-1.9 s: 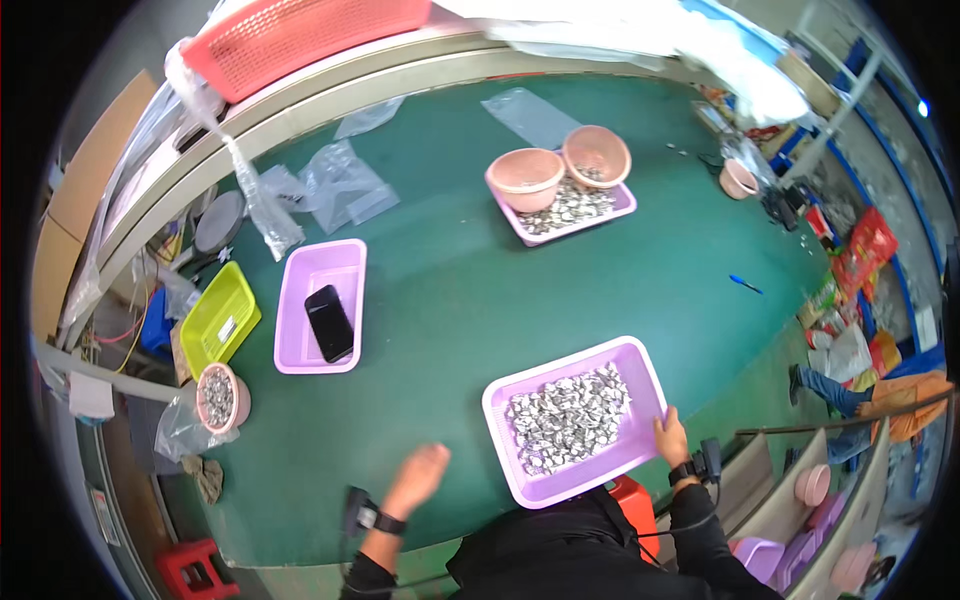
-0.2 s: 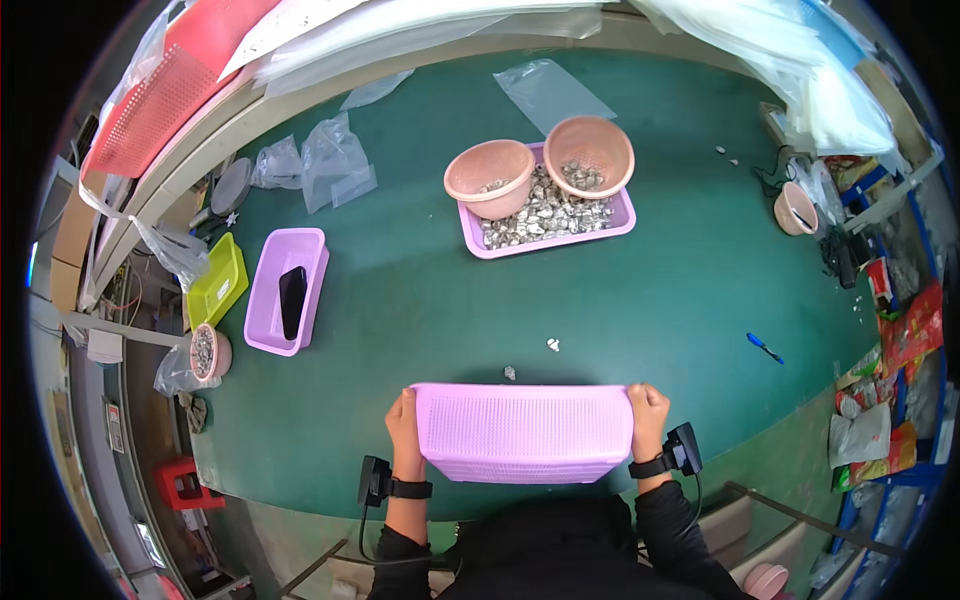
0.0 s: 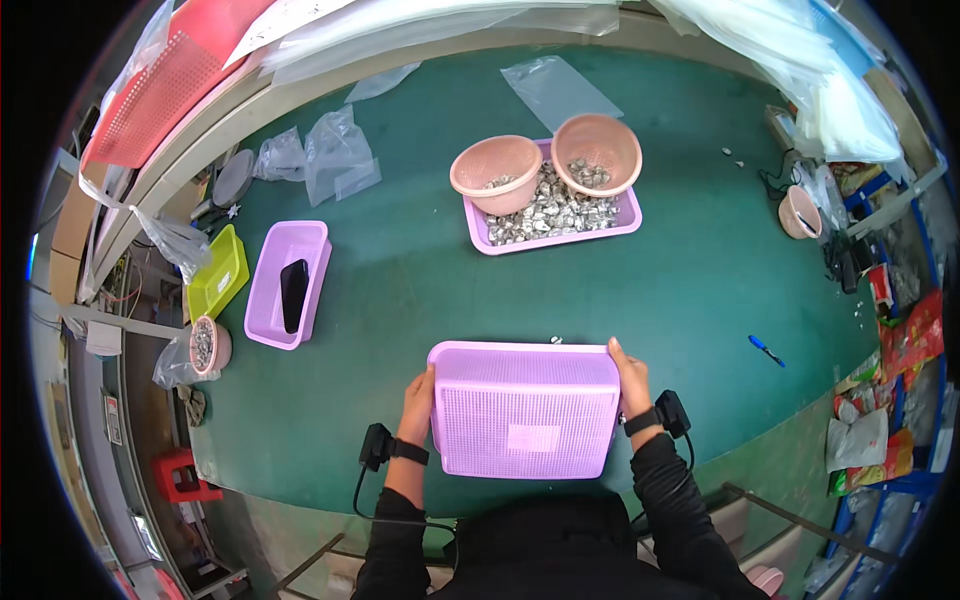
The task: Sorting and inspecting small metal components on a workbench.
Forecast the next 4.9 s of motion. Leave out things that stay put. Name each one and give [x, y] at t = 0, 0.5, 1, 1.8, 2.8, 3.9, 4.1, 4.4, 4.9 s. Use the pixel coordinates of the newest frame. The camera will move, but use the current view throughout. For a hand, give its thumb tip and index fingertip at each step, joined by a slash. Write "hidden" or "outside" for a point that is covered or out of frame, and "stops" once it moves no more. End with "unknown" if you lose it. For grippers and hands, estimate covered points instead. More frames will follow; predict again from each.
large purple mesh basket: [525, 411] [393, 308] [402, 325] [402, 325] [402, 325] [393, 373] [395, 385] [395, 385] [415, 410]
left hand: [424, 366]/[442, 376] [273, 374]/[285, 363] [349, 470]/[347, 459] [534, 514]/[533, 513] [524, 505]/[523, 498] [388, 453]/[382, 438] [493, 462]/[489, 438] [520, 463]/[522, 445] [429, 480]/[433, 472]
right hand: [614, 343]/[607, 363] [670, 359]/[673, 349] [714, 439]/[725, 424] [686, 435]/[702, 417] [684, 424]/[698, 408] [503, 402]/[493, 382] [566, 422]/[563, 405] [581, 463]/[581, 456] [621, 471]/[631, 439]

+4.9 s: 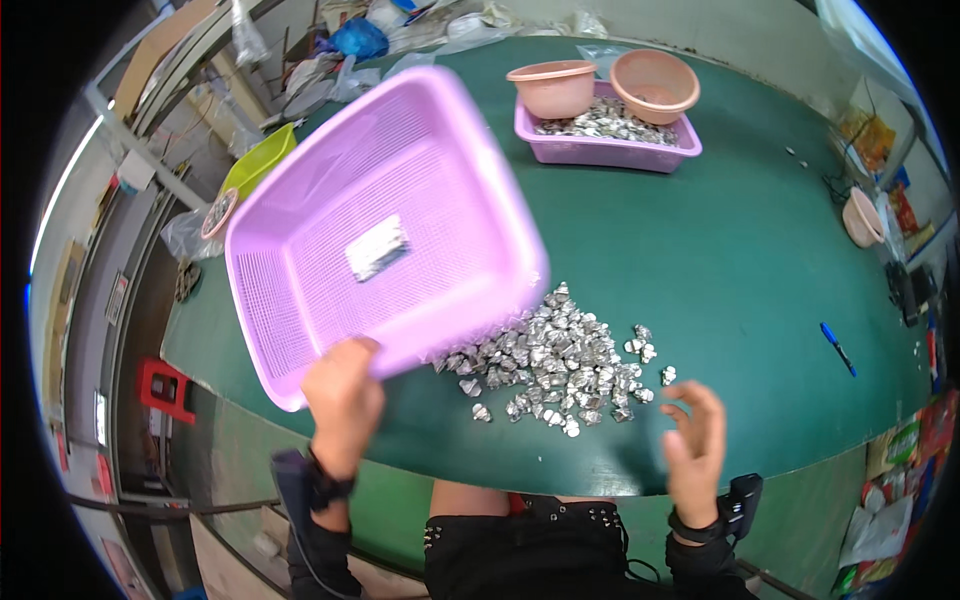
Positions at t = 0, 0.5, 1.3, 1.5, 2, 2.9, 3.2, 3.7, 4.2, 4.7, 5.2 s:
large purple mesh basket: [381, 240] [732, 579] [518, 520] [509, 531] stops
small silver metal part: [482, 412] [482, 412] [482, 412] [482, 412] [503, 438] [510, 460] [519, 484] [531, 491] [519, 481] [521, 488] [527, 494]
small silver metal part: hidden hidden hidden hidden [557, 475] [556, 479] [551, 490] stops
left hand: [364, 370]/[372, 353] outside [433, 551]/[442, 539] [444, 496]/[441, 473] [497, 445]/[501, 434] [509, 474]/[513, 447] [514, 496]/[518, 474] [521, 507]/[534, 474] [509, 492]/[528, 465] [501, 475]/[532, 473] [516, 507]/[519, 474]
right hand: [662, 435]/[683, 385] outside [656, 492]/[643, 487] [617, 469]/[628, 455] [562, 465]/[570, 444] [558, 497]/[559, 461] [544, 506]/[554, 477] [533, 515]/[550, 479] [545, 510]/[553, 472] [557, 504]/[554, 475] [550, 513]/[553, 483]

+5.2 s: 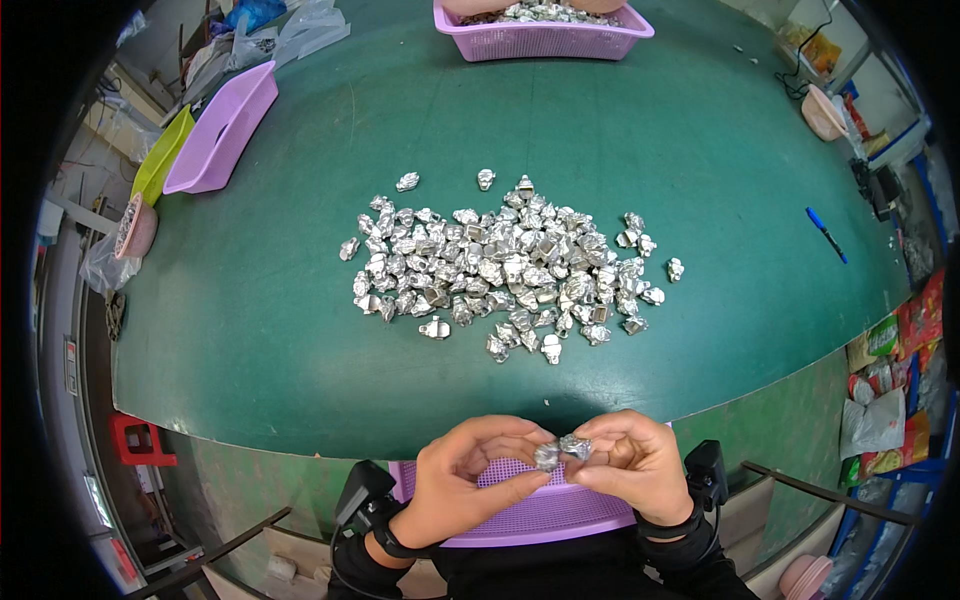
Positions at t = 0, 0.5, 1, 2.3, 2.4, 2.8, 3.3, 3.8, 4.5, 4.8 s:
small silver metal part: [547, 456] [542, 455] [527, 466] [528, 489] stops
small silver metal part: [576, 447] [576, 457] [589, 451] [562, 474] [562, 474] [562, 474] [562, 474] [562, 474] [562, 474] hidden
small silver metal part: [497, 348] [497, 348] [497, 348] [497, 348] [497, 348] [512, 411] [527, 449] [531, 456] hidden hidden
small silver metal part: [550, 348] [550, 348] [550, 348] [550, 348] [550, 348] [562, 411] [553, 446] [566, 454] hidden hidden
small silver metal part: hidden hidden hidden hidden hidden [531, 340] [531, 340] [531, 340] [531, 340] [550, 354]
left hand: [538, 477]/[532, 432] [540, 474]/[536, 437] [513, 460]/[533, 441] [522, 436]/[500, 416] [505, 372]/[487, 352] [518, 420]/[512, 388] [537, 463]/[527, 426] [517, 436]/[535, 436] [497, 374]/[488, 353] [507, 359]/[499, 335]
right hand: [583, 474]/[577, 435] [577, 476]/[576, 437] [608, 441]/[560, 440] [572, 411]/[589, 392] [556, 376]/[578, 355] [565, 431]/[564, 391] [560, 455]/[557, 427] [580, 455]/[557, 443] [554, 371]/[570, 353] [555, 371]/[565, 349]

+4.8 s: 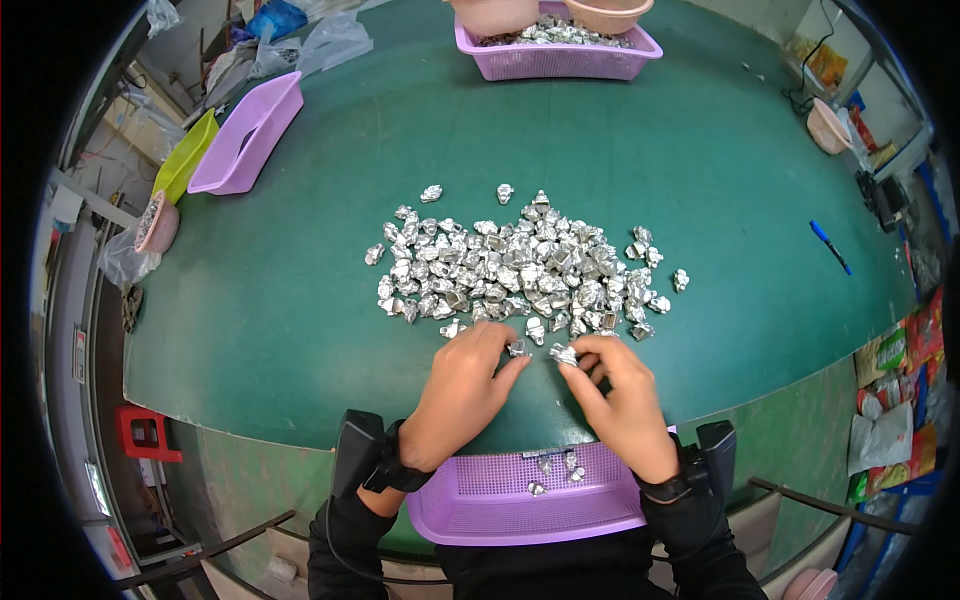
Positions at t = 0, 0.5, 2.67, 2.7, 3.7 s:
small silver metal part: [518, 348] [544, 432] [560, 484] [557, 490] hidden
small silver metal part: [562, 354] [569, 432] [576, 488] [573, 495] hidden
small silver metal part: [535, 330] [535, 330] [535, 330] [535, 330] [558, 422]
small silver metal part: hidden [608, 336] [608, 336] [608, 336] [588, 417]
left hand: [522, 361]/[515, 338] [548, 450]/[543, 415] [551, 464]/[545, 480] [546, 461]/[536, 473] [554, 445]/[562, 401]
right hand: [567, 373]/[577, 351] [578, 452]/[580, 422] [581, 477]/[573, 478] [583, 469]/[578, 466] [599, 426]/[589, 393]

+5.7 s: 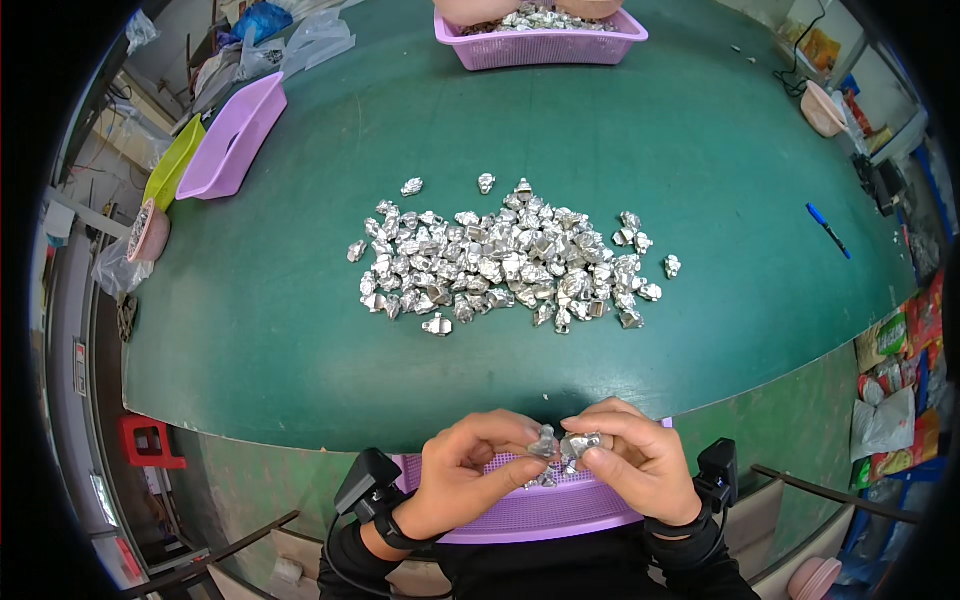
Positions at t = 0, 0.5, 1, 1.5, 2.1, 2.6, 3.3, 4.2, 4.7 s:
small silver metal part: [543, 442] [551, 455] [552, 450] [552, 435] [544, 481] hidden hidden hidden hidden
small silver metal part: [579, 446] [574, 449] [573, 446] [581, 441] [566, 488] hidden hidden hidden hidden
small silver metal part: hidden hidden hidden hidden hidden [552, 339] [542, 410] [560, 451] [563, 456]
small silver metal part: [630, 319] [630, 319] [630, 319] [630, 319] [630, 319] [620, 359] [605, 420] [581, 444] [583, 451]
left hand: [536, 466]/[528, 428] [547, 465]/[548, 437] [549, 463]/[550, 430] [546, 458]/[560, 413] [528, 497]/[539, 450] [536, 352]/[536, 337] [536, 424]/[543, 389] [551, 458]/[561, 430] [557, 454]/[557, 449]
right hand: [579, 467]/[571, 425] [575, 463]/[576, 431] [576, 461]/[580, 425] [594, 442]/[577, 419] [596, 461]/[584, 444] [610, 370]/[629, 352] [603, 437]/[597, 402] [591, 455]/[580, 420] [599, 429]/[570, 444]

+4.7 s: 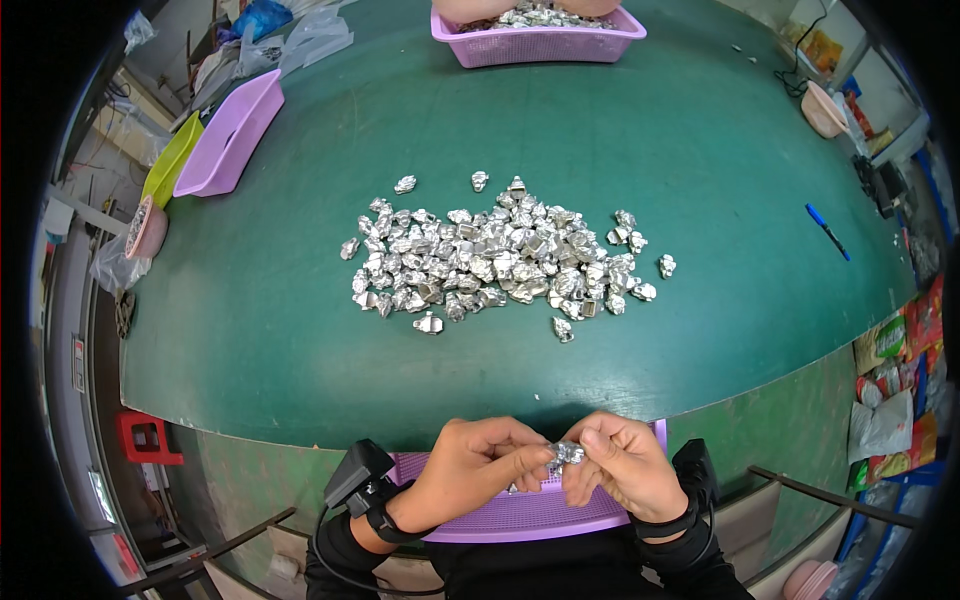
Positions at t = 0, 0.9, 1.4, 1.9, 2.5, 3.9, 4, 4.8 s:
small silver metal part: [427, 322] [437, 335] [516, 434] [522, 442] [526, 453] hidden hidden hidden
small silver metal part: [562, 328] [552, 342] [560, 437] [563, 439] [556, 456] hidden hidden hidden
left hand: [545, 455]/[545, 450] [441, 350]/[434, 330] [512, 448]/[507, 412] [529, 462]/[524, 428] [536, 472]/[521, 437] [430, 309]/[410, 274] [449, 324]/[437, 287] [530, 412]/[534, 381]
right hand: [589, 430]/[560, 446] [554, 349]/[566, 340] [576, 445]/[555, 416] [569, 452]/[566, 411] [565, 468]/[568, 441] [626, 298]/[642, 254] [601, 322]/[619, 277] [577, 392]/[586, 365]

